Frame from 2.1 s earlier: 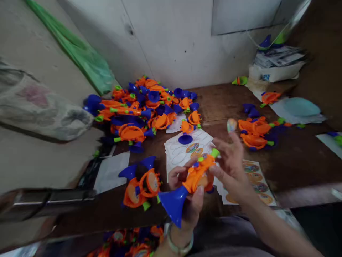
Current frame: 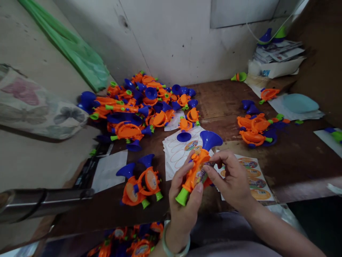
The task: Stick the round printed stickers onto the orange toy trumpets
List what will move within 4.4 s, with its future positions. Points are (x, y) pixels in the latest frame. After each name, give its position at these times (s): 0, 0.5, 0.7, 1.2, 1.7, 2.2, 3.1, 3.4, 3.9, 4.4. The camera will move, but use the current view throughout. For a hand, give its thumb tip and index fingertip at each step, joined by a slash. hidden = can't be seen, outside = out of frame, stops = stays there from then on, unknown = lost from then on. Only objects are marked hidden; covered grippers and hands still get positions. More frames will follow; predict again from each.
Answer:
orange toy trumpet with blue bell: (196, 169) (140, 175) (140, 179) (135, 185) stops
partly used sticker sheet: (184, 153) (184, 153) (184, 153) (189, 157) (192, 161) (199, 183) (196, 180) (198, 183) (200, 192) (186, 144)
oval printed sticker: (200, 175) (167, 181) (156, 183) (133, 187) stops
oval printed sticker: hidden (196, 151) (196, 151) hidden hidden hidden hidden hidden (207, 181) hidden
oval printed sticker: (191, 146) (191, 146) (191, 146) (191, 146) (190, 147) (193, 147) (201, 147) (203, 151) (206, 168) (231, 153)
left hand: (197, 182)/(190, 166) (153, 187)/(152, 170) (153, 185)/(151, 170) (187, 165)/(184, 150) (185, 152)/(183, 139) (198, 159)/(195, 147) (193, 154)/(189, 145) (193, 157)/(194, 151) (201, 157)/(197, 152) (195, 141)/(194, 134)
right hand: (206, 164)/(209, 163) (216, 153)/(217, 143) (203, 156)/(204, 145) (200, 153)/(196, 140) (204, 150)/(197, 139) (205, 161)/(196, 160) (208, 168)/(214, 152) (207, 168)/(204, 156) (215, 176)/(205, 180) (227, 172)/(226, 159)

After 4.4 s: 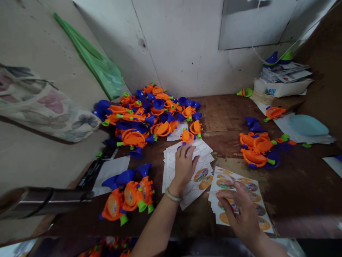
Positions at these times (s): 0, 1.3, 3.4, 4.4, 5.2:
orange toy trumpet with blue bell: (186, 138) (195, 173) stops
oval printed sticker: (227, 178) (240, 133) (240, 129) (198, 180) (198, 177)
left hand: (195, 155)/(194, 148) (200, 183)/(192, 168) (197, 184)/(191, 177) (196, 190)/(189, 164) (196, 184)/(191, 166)
right hand: (223, 195)/(222, 182) (219, 164)/(251, 137) (213, 160)/(244, 137) (203, 169)/(208, 169) (204, 169)/(207, 170)

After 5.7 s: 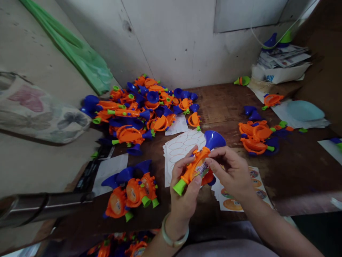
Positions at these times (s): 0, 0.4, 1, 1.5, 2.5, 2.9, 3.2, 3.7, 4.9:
orange toy trumpet with blue bell: (197, 167) (195, 169) (123, 187) (118, 192) stops
orange toy trumpet with blue bell: (194, 119) (194, 119) (194, 119) (194, 119) (194, 119) (194, 119) (194, 119) (194, 119) (205, 177)
partly used sticker sheet: (181, 151) (181, 151) (181, 151) (190, 179) (194, 197) (201, 201) (202, 197) (194, 160) (190, 153)
oval printed sticker: hidden hidden (208, 174) (206, 175) (208, 184) (214, 187) (213, 189) (216, 210) (214, 197)
oval printed sticker: hidden hidden (202, 167) (201, 169) (222, 189) (223, 151) (224, 160) (219, 197) (233, 153)
left hand: (198, 175)/(193, 161) (196, 177)/(190, 163) (142, 192)/(138, 176) (183, 170)/(180, 155) (182, 157)/(179, 153) (185, 157)/(183, 151) (191, 157)/(188, 152) (191, 138)/(193, 136) (211, 177)/(205, 168)
right hand: (206, 160)/(208, 161) (206, 156)/(214, 141) (205, 170)/(207, 158) (208, 166)/(203, 155) (226, 182)/(222, 191) (222, 178)/(224, 159) (222, 179)/(216, 177) (231, 203)/(226, 213) (235, 186)/(257, 152)

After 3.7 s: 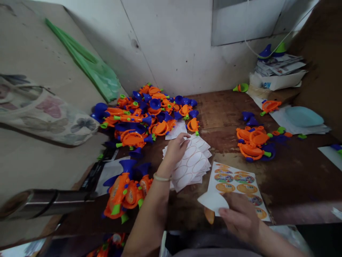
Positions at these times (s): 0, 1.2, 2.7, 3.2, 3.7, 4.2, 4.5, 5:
orange toy trumpet with blue bell: (193, 125) (198, 180) (198, 177) (198, 178) (216, 158) (196, 176) stops
partly used sticker sheet: (190, 163) (179, 159) stops
oval printed sticker: (209, 214) (205, 200) (206, 179) (206, 182) (218, 162) hidden hidden hidden
oval printed sticker: (213, 201) (226, 157) (223, 144) (227, 145) (247, 132) (201, 173) (201, 183) (201, 180)
left hand: (188, 142)/(190, 140) (203, 180)/(199, 171) (202, 185)/(194, 165) (202, 188)/(194, 169) (202, 181)/(200, 163) (196, 186)/(191, 165) (199, 193)/(191, 167) (200, 190)/(193, 168)
right hand: (219, 204)/(214, 215) (220, 187)/(238, 155) (212, 172)/(231, 149) (211, 171)/(224, 156) (225, 160)/(256, 141) (212, 173)/(214, 167) (203, 173)/(208, 171) (205, 170)/(209, 170)

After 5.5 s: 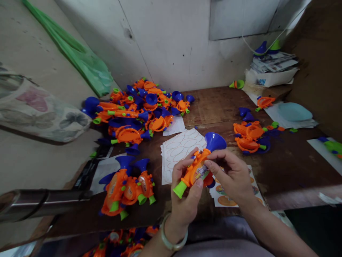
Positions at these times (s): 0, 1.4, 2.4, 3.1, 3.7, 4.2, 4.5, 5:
orange toy trumpet with blue bell: (197, 168) (143, 180) stops
full sheet of printed stickers: (234, 188) (229, 184) (210, 165) (202, 190) (201, 179) (200, 181) (209, 169) (188, 148)
oval printed sticker: (201, 171) (144, 176) stops
oval printed sticker: hidden hidden (191, 163) (192, 155) (194, 146) (198, 163) (206, 166) (197, 185)
oval printed sticker: hidden hidden (203, 162) (198, 173) (194, 183) (200, 185) (203, 183) (195, 205)
left hand: (200, 178)/(193, 163) (177, 177)/(181, 168) (197, 179)/(197, 167) (190, 176)/(192, 198) (178, 170)/(183, 172) (191, 163)/(191, 172) (195, 156)/(194, 167) (172, 123)/(167, 118)
right hand: (205, 162)/(205, 163) (255, 189)/(241, 190) (227, 172)/(221, 163) (200, 181)/(193, 179) (204, 183)/(198, 161) (209, 178)/(204, 171) (215, 176)/(204, 182) (204, 192)/(198, 200)

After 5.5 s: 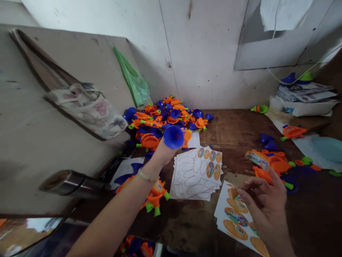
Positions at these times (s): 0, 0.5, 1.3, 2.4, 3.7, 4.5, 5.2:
orange toy trumpet with blue bell: (181, 138) (204, 204) (208, 202) (206, 204) (203, 195) (206, 191) (202, 193)
oval printed sticker: (258, 159) (239, 161) (237, 164) (239, 164) (215, 203) (217, 195) (208, 197)
oval printed sticker: (234, 194) (217, 202) (216, 200) (212, 205) hidden hidden hidden
left hand: (190, 137)/(185, 133) (213, 229)/(205, 194) (215, 208)/(208, 197) (209, 208)/(207, 204) (209, 210)/(204, 183) (210, 205)/(208, 184) (206, 205)/(203, 187)
right hand: (240, 187)/(261, 166) (217, 194)/(247, 164) (215, 197)/(245, 172) (219, 190)/(223, 186) (214, 192)/(221, 189) (212, 194)/(225, 189) (215, 186)/(217, 187)

